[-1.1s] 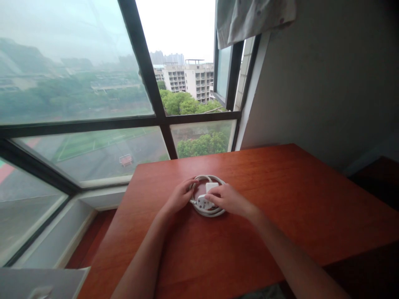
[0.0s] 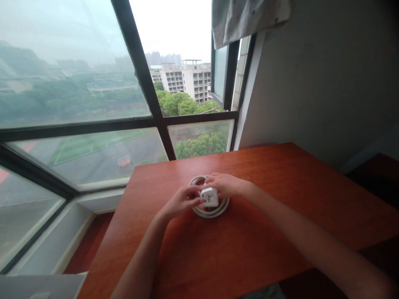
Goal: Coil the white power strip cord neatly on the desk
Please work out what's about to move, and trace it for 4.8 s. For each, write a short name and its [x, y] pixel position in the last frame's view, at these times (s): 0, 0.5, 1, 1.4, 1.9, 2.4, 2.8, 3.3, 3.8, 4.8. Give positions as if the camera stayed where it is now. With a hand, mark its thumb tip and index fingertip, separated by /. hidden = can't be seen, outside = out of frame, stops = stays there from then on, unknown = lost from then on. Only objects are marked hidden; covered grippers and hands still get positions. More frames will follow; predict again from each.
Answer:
left hand: [205, 200]/[206, 197] [208, 205]/[208, 202] [206, 201]/[206, 197] [207, 206]/[209, 201] [199, 204]/[204, 203] [195, 202]/[202, 200] [196, 204]/[205, 199] [198, 204]/[207, 200] [199, 206]/[207, 203] [202, 204]/[210, 201]
right hand: [214, 198]/[203, 194] [210, 199]/[200, 191] [213, 199]/[202, 193] [214, 192]/[204, 191] [210, 198]/[205, 191] [211, 201]/[203, 186] [214, 191]/[209, 182] [206, 194]/[206, 187] [207, 195]/[206, 185] [212, 187]/[211, 179]

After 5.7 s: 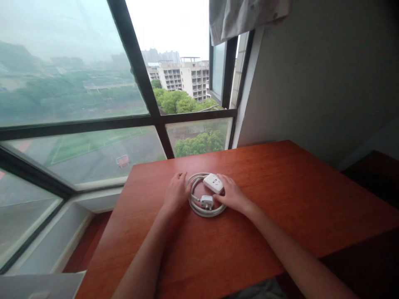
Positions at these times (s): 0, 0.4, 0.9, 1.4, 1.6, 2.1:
white power strip with cord and plug: [208, 194] [208, 196] [207, 196] [208, 196] [208, 196] [238, 176]
left hand: [191, 181]/[189, 174] [194, 186]/[190, 183] [193, 183]/[190, 185] [193, 191]/[188, 191] [194, 192]/[191, 192] [224, 176]/[225, 175]
right hand: [215, 195]/[216, 176] [218, 193]/[221, 177] [214, 196]/[216, 184] [224, 195]/[220, 184] [225, 194]/[221, 187] [250, 181]/[251, 180]

